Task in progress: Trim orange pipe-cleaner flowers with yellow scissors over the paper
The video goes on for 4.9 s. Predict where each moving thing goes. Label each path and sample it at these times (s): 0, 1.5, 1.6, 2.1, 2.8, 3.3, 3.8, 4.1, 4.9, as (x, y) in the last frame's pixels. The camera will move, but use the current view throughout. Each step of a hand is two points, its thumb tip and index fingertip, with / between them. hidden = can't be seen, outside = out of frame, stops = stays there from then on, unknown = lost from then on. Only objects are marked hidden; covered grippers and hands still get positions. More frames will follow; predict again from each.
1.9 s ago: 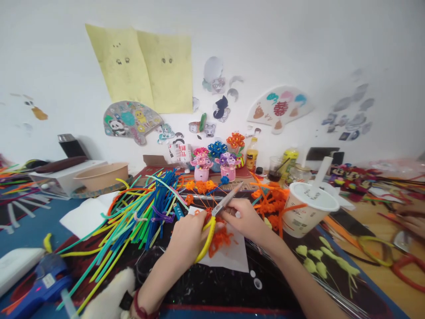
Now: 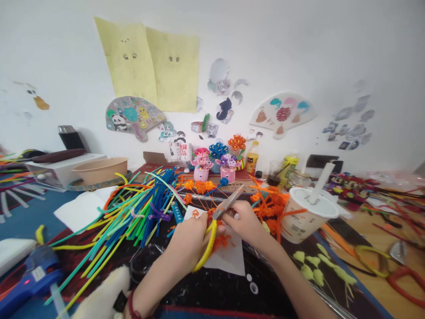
yellow-handled scissors: (214, 220) hidden (189, 207) (198, 203) (199, 209) (200, 209) (201, 210) (199, 210) (204, 216)
orange pipe-cleaner flower: (221, 231) (221, 221) (222, 220) (212, 210) (207, 223) (207, 223) (211, 223) (216, 211) (221, 210)
right hand: (221, 214)/(218, 219) (226, 207)/(225, 214) (228, 206)/(226, 213) (221, 202)/(219, 208) (217, 210)/(214, 217) (224, 201)/(219, 207) (237, 191)/(235, 196) (244, 186)/(242, 190) (253, 182)/(252, 185)

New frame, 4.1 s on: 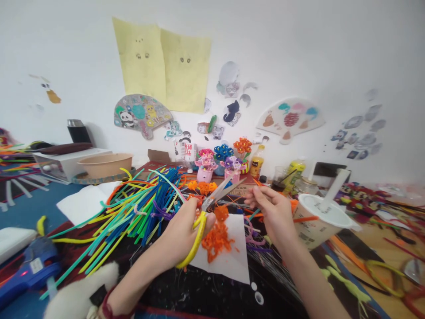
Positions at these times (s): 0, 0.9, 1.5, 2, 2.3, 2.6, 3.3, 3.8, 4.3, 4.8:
yellow-handled scissors: (204, 210) (208, 217) (209, 217) (207, 216) (208, 217) (207, 214) (210, 216) stops
orange pipe-cleaner flower: (221, 213) (227, 211) (228, 213) (224, 210) (225, 210) (225, 207) (228, 209) stops
left hand: (211, 218)/(202, 220) (214, 223)/(200, 225) (213, 225)/(202, 226) (214, 225)/(201, 226) (212, 225)/(202, 225) (212, 221)/(202, 225) (217, 224)/(201, 227) stops
right hand: (253, 188)/(249, 192) (262, 185)/(260, 188) (264, 185)/(261, 188) (263, 186)/(260, 188) (264, 185)/(262, 187) (264, 186)/(263, 187) (268, 185)/(267, 186) (273, 186)/(271, 186) (272, 185)/(270, 186) (268, 186)/(268, 186)

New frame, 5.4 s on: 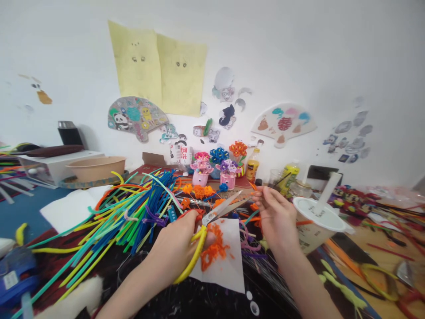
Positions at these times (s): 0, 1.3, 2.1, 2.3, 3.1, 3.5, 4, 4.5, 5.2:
orange pipe-cleaner flower: (220, 207) (224, 209) (224, 200) (224, 200) (223, 204) (222, 208) (218, 202) stops

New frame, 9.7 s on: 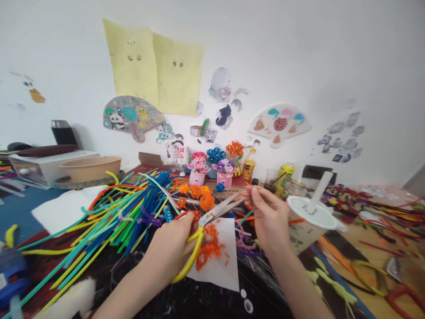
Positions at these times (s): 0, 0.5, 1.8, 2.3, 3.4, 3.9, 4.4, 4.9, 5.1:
yellow-handled scissors: (201, 224) (201, 225) (203, 227) (203, 226) (203, 227) (200, 221) (199, 221) (197, 214) (194, 215)
orange pipe-cleaner flower: (207, 202) (209, 205) (207, 207) (207, 206) (209, 207) (216, 214) (215, 252) (214, 255) (210, 239)
left hand: (204, 233)/(193, 236) (205, 235)/(193, 238) (205, 238)/(195, 243) (206, 240)/(194, 245) (206, 239)/(193, 248) (201, 233)/(193, 236) (214, 229)/(201, 242) (207, 223)/(195, 235) (199, 221)/(189, 226)
right hand: (252, 190)/(250, 189) (253, 190)/(252, 189) (253, 190)/(252, 190) (253, 191)/(253, 190) (254, 189)/(252, 189) (253, 188)/(251, 189) (228, 198)/(228, 206) (229, 198)/(230, 204) (238, 194)/(238, 199)

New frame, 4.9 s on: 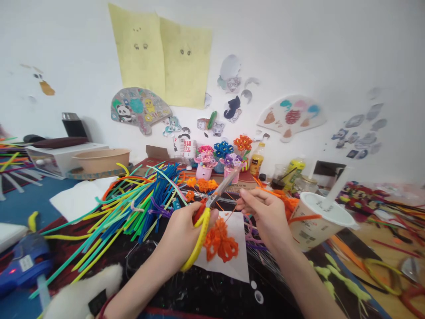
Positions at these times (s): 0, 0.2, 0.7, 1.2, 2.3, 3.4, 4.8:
yellow-handled scissors: (207, 206) (204, 207) (209, 214) (210, 216) (211, 219) stops
orange pipe-cleaner flower: (226, 246) (221, 231) (226, 220) (229, 223) (230, 225) (229, 221) (231, 220)
left hand: (218, 215)/(206, 227) (209, 214)/(199, 218) (212, 224)/(200, 225) (213, 227)/(202, 227) (212, 229)/(203, 231) (214, 227)/(203, 233) (216, 230)/(203, 236)
right hand: (241, 191)/(241, 197) (250, 187)/(249, 193) (260, 185)/(264, 190) (263, 185)/(265, 190) stops

